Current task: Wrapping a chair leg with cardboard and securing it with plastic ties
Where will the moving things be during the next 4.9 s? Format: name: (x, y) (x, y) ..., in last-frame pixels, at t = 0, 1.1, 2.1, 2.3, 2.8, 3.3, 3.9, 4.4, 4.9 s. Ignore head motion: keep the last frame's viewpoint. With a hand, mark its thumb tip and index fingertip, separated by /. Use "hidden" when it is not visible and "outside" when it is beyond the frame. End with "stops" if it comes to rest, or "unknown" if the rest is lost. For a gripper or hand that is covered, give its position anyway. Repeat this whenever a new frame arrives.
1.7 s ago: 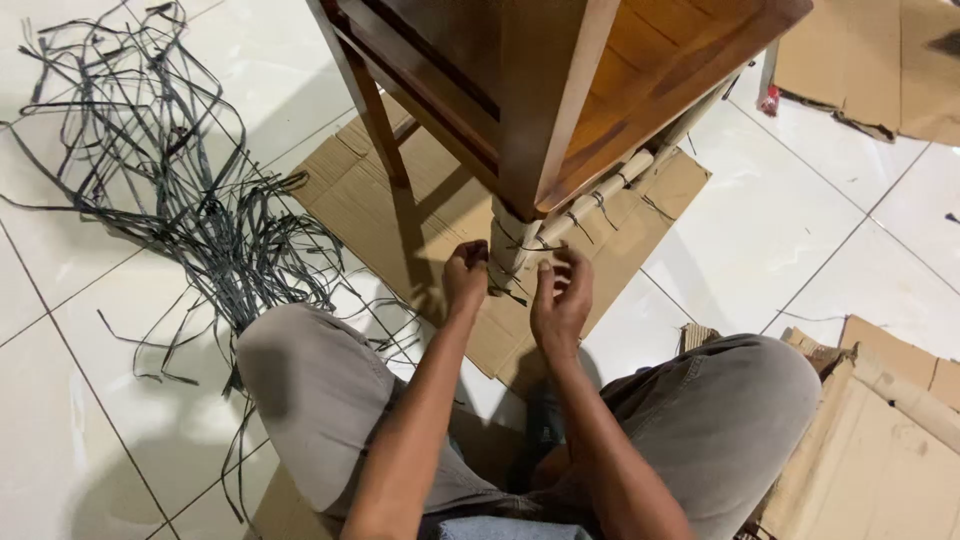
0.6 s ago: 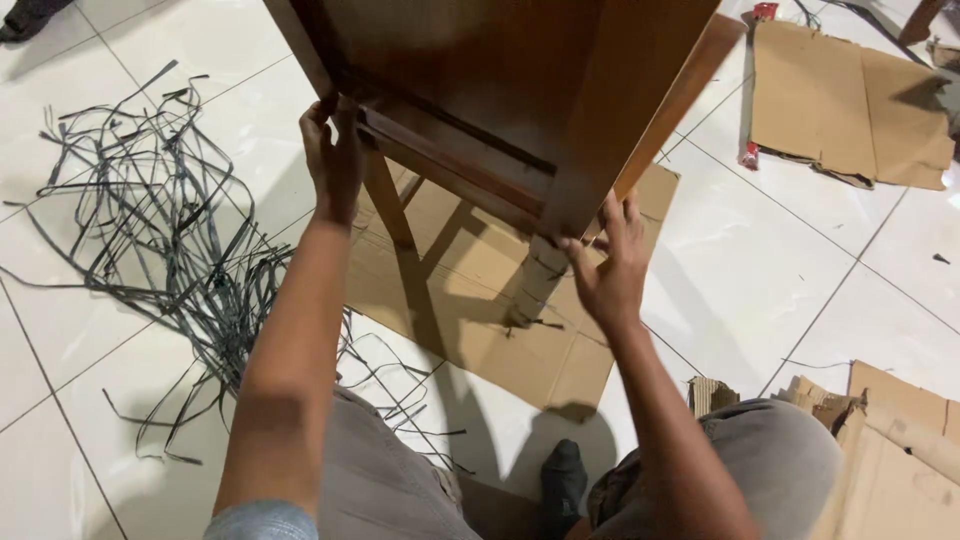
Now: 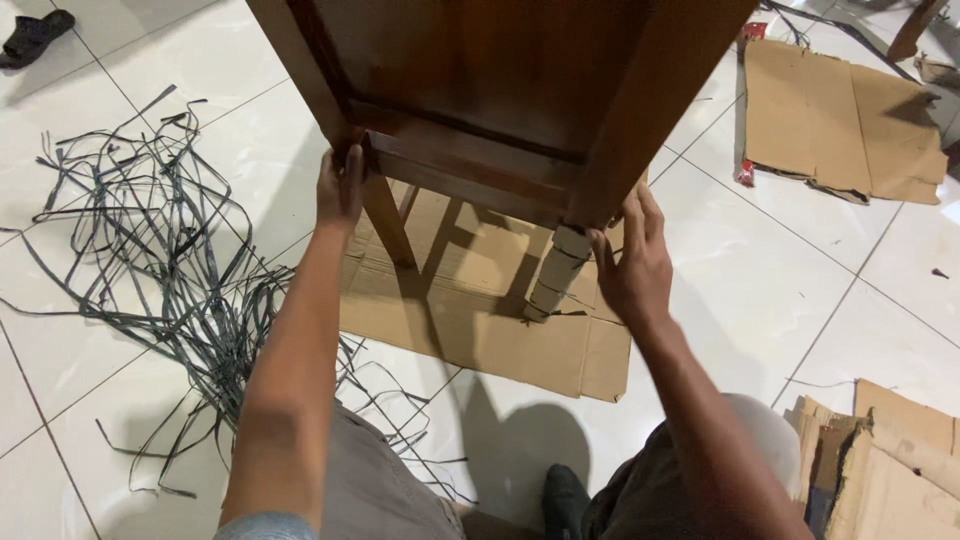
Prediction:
brown wooden chair: (502, 98) (556, 141) (576, 160) (571, 155) (558, 156) (532, 174) stops
left hand: (359, 144)/(349, 140) (382, 241)/(389, 231) (474, 330)/(470, 298) (488, 341)/(493, 309) (529, 346)/(541, 317) (491, 364)/(505, 344) (486, 387)/(495, 374) (527, 402)/(539, 396) (566, 400)/(575, 398)
right hand: (591, 229)/(626, 181) (640, 267)/(698, 209) (617, 269)/(666, 231) (649, 259)/(683, 221) (668, 230)/(704, 194) (574, 321)/(582, 309) (534, 371)/(543, 356) (528, 388)/(530, 368) (556, 401)/(562, 392)

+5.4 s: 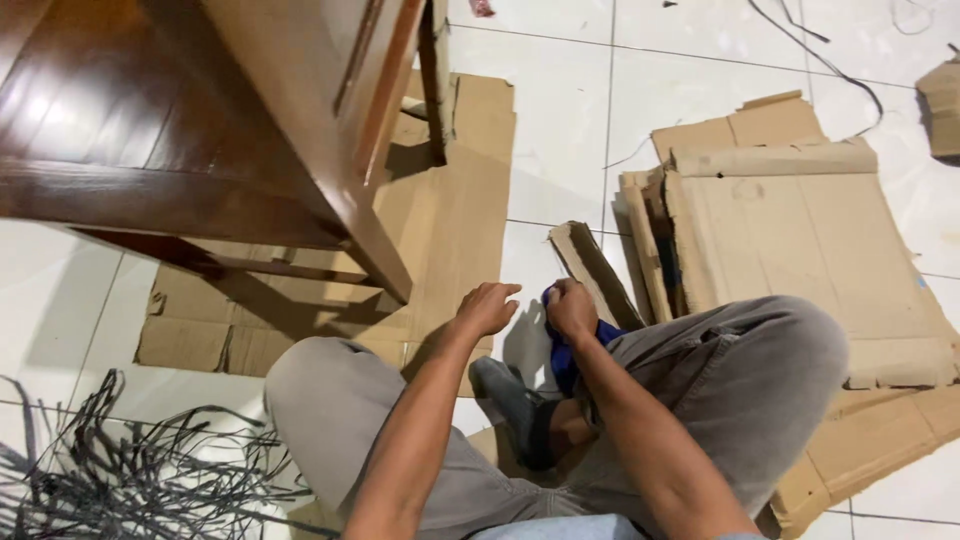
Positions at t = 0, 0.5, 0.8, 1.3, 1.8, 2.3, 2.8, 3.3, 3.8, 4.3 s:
curled cardboard piece: (594, 274) (588, 271) (548, 242) (484, 260) (473, 258) (483, 218) (457, 252) (366, 268) stops
corrugated cardboard strip: hidden hidden hidden (500, 272) (474, 276) (478, 258) stops
left hand: (509, 304)/(517, 290) (475, 314)/(480, 302) (484, 293)/(488, 275) (484, 275)/(476, 287) (465, 281)/(465, 295) (475, 281)/(474, 285) (428, 264)/(431, 248) (357, 295)/(339, 282) (365, 296)/(349, 268) (382, 283)/(359, 269)
right hand: (555, 290)/(556, 286) (590, 295)/(593, 285) (558, 252)/(555, 240) (485, 281)/(487, 259) (483, 284)/(482, 276) (508, 245)/(506, 243) (481, 260)/(471, 249) (393, 272)/(384, 269) (386, 274)/(386, 258) (377, 300)/(380, 255)

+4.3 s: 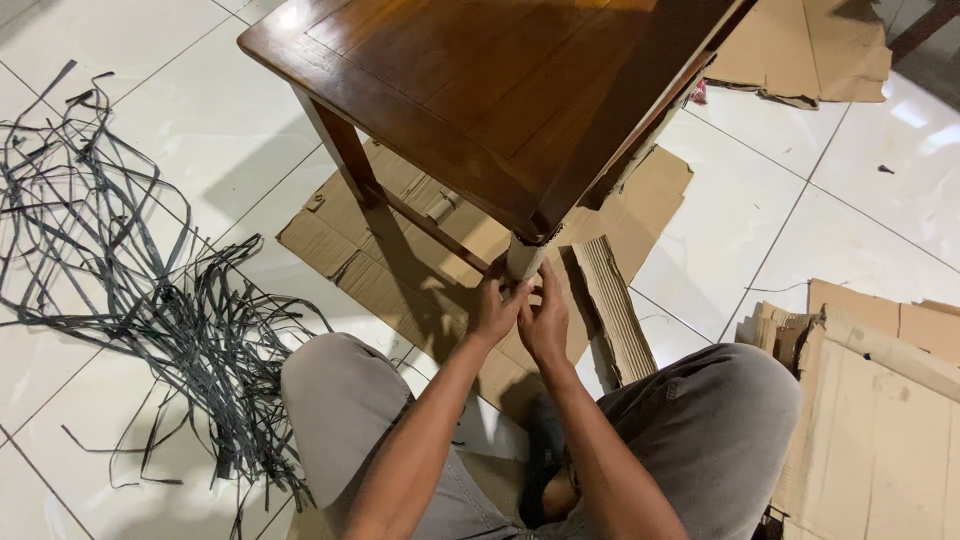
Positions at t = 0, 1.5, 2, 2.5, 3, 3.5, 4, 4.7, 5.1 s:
curled cardboard piece: (523, 261) (502, 283) (495, 272) stops
black plastic tie: hidden hidden hidden hidden hidden (305, 372) (296, 357) (428, 328) (491, 321)
left hand: (538, 279)/(520, 257) (493, 313)/(453, 279) (406, 367)/(381, 348) (341, 388)/(310, 381) (270, 374)/(245, 380) (314, 364)/(302, 368) (300, 361)/(299, 361) (437, 330)/(434, 328) (483, 334)/(484, 325)
right hand: (524, 291)/(546, 255) (479, 357)/(495, 348) (421, 397)/(432, 383) (392, 412)/(403, 397) (393, 401)/(403, 391) (397, 393)/(407, 384) (420, 379)/(426, 371) (415, 320)/(420, 321) (512, 294)/(518, 296)

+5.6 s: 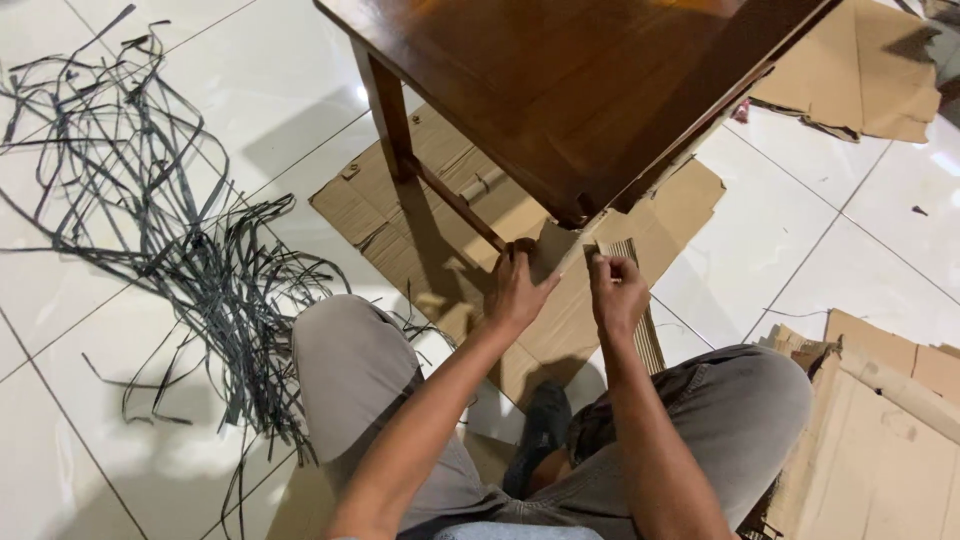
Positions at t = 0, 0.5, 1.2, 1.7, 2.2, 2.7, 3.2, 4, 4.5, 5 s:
curled cardboard piece: (555, 252) (562, 243) (565, 244) (565, 246) (571, 243) stops
black plastic tie: (585, 270) (546, 220) (542, 224) (547, 227) (551, 252) (558, 255) (566, 255) (562, 275) (568, 277) (563, 266)
left hand: (559, 274)/(532, 245) (566, 256)/(549, 230) (536, 233)/(542, 220) (527, 232)/(531, 218) (532, 248)/(533, 251) (547, 249)/(544, 256) (562, 254)/(561, 262) (562, 276)/(563, 275) (562, 279)/(561, 278) (557, 287)/(561, 282)
right hand: (600, 258)/(603, 263) (587, 246)/(586, 237) (558, 254)/(577, 234) (561, 254)/(575, 234) (566, 254)/(585, 238) (565, 256)/(589, 244) (570, 257)/(588, 251) (556, 294)/(551, 289) (579, 286)/(571, 285) (564, 259)/(565, 262)

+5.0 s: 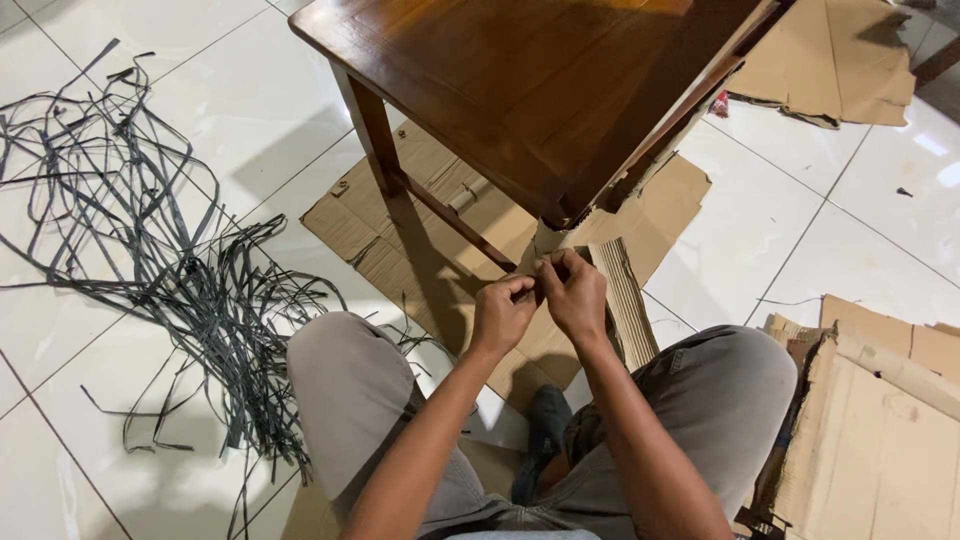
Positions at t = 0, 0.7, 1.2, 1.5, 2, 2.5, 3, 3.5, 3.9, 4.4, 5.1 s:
left hand: (536, 294)/(539, 288) (530, 287)/(532, 267) (531, 273)/(528, 264) (531, 264)/(527, 258) (529, 271)/(526, 268) (531, 272)/(524, 271) (514, 256)/(528, 266) (535, 260)/(533, 264) (540, 268)/(537, 264) (520, 264)/(522, 262) (529, 269)/(526, 265)
right hand: (540, 266)/(542, 269) (546, 266)/(547, 270) (542, 272)/(536, 270) (547, 275)/(540, 267) (550, 277)/(541, 267) (537, 279)/(537, 275) (542, 270)/(544, 274) (548, 268)/(552, 270) (543, 276)/(541, 271) (546, 270)/(549, 269) (565, 256)/(569, 261)

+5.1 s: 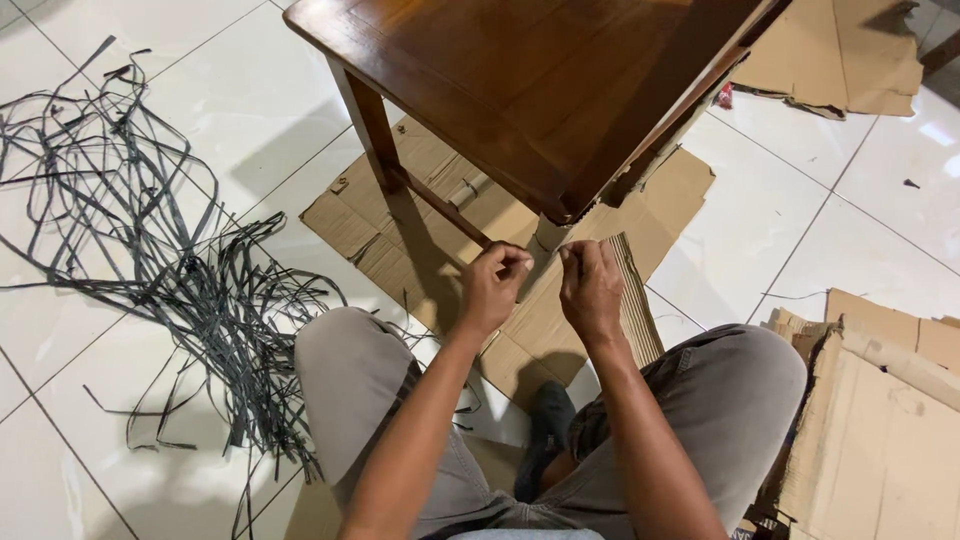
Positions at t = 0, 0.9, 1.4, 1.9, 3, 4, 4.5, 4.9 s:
left hand: (529, 263)/(527, 260) (520, 254)/(521, 257) (530, 269)/(537, 272) (533, 263)/(545, 250) stops
right hand: (566, 250)/(570, 255) (566, 250)/(566, 258) (550, 258)/(544, 254) stops

